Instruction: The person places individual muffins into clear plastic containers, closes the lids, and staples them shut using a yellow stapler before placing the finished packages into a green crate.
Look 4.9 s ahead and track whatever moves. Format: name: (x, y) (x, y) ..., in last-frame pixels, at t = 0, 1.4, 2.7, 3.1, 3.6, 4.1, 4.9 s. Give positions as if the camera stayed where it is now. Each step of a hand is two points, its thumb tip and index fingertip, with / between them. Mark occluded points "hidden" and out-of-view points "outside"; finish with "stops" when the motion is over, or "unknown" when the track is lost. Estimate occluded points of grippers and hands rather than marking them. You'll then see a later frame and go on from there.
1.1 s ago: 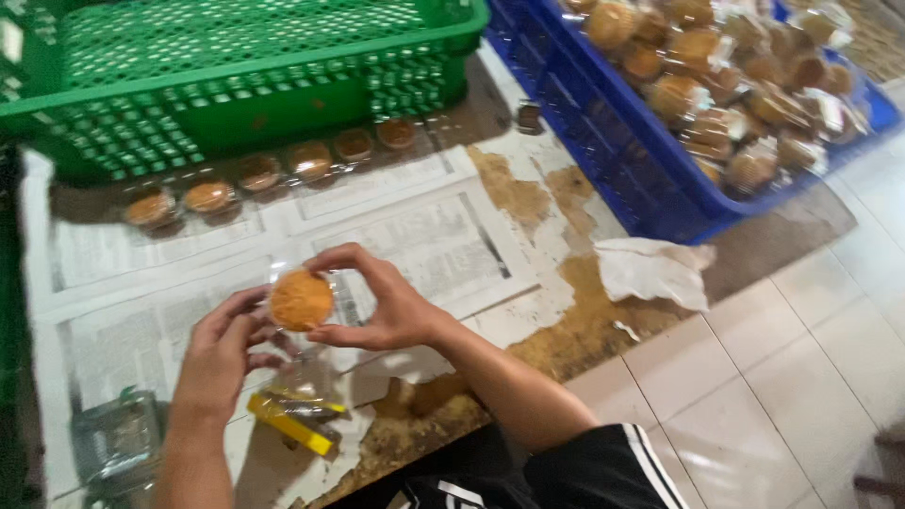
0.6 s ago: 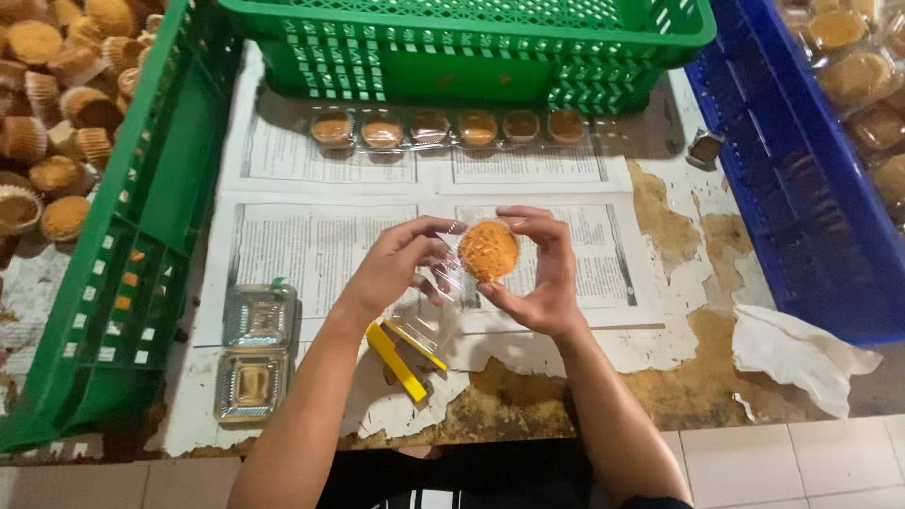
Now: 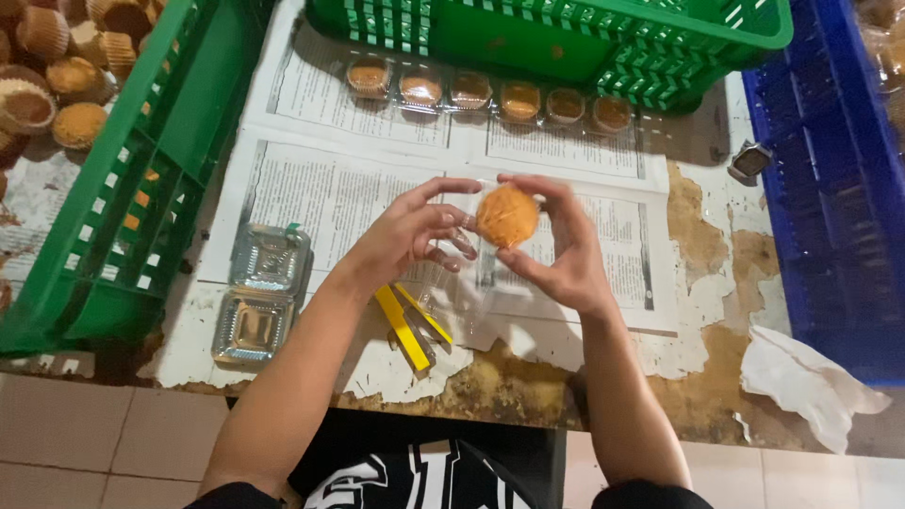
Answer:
golden muffin in paper liner: (508, 216) (452, 172) (477, 246) (481, 259) (448, 223) (437, 211) (458, 238)
clear plastic clamshell container: (455, 271) (447, 225) (478, 245) (482, 257) (448, 226) (433, 212) (453, 240)
yellow stapler: (410, 325) (410, 325) (410, 325) (410, 325) (410, 325) (413, 336) (528, 226)
left hand: (452, 218)/(476, 190) (436, 185)/(449, 161) (488, 254)/(483, 210) (487, 260)/(486, 227) (454, 225)/(449, 194) (440, 210)/(434, 176) (474, 253)/(479, 219)
right hand: (490, 255)/(514, 176) (477, 313)/(480, 245) (488, 239)/(497, 226) (487, 248)/(501, 228) (499, 231)/(512, 222) (413, 362)/(433, 324) (492, 259)/(510, 209)

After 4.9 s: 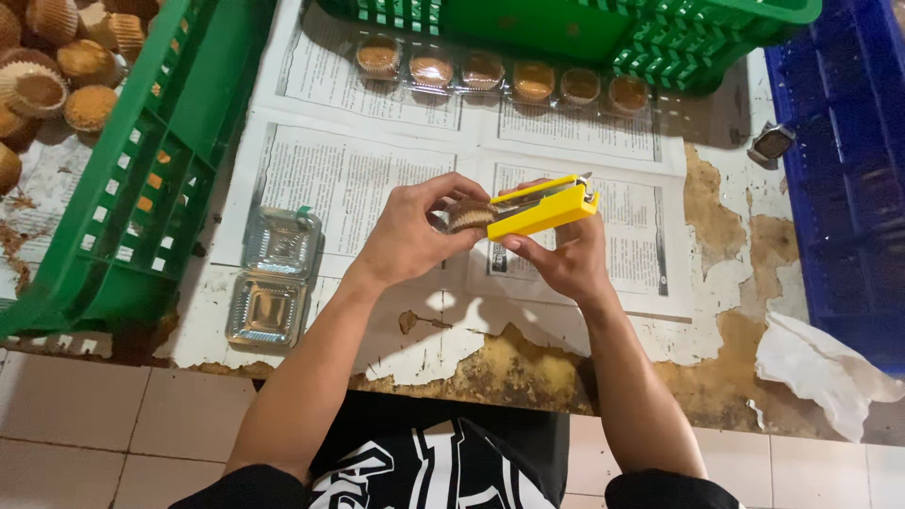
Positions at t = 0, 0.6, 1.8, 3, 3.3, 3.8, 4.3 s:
golden muffin in paper liner: (471, 219) (469, 230) (480, 241) (470, 256) stops
clear plastic clamshell container: (468, 218) (459, 228) (496, 246) (487, 260) (487, 260) (487, 260) (465, 261)
yellow stapler: (542, 208) (539, 193) hidden (408, 404) (606, 237) (591, 251) (576, 237)
left hand: (487, 235)/(492, 200) (489, 240)/(485, 210) (481, 232)/(472, 211) (498, 241)/(501, 212) (497, 248)/(511, 240) (461, 180)/(465, 171) (488, 250)/(464, 228)

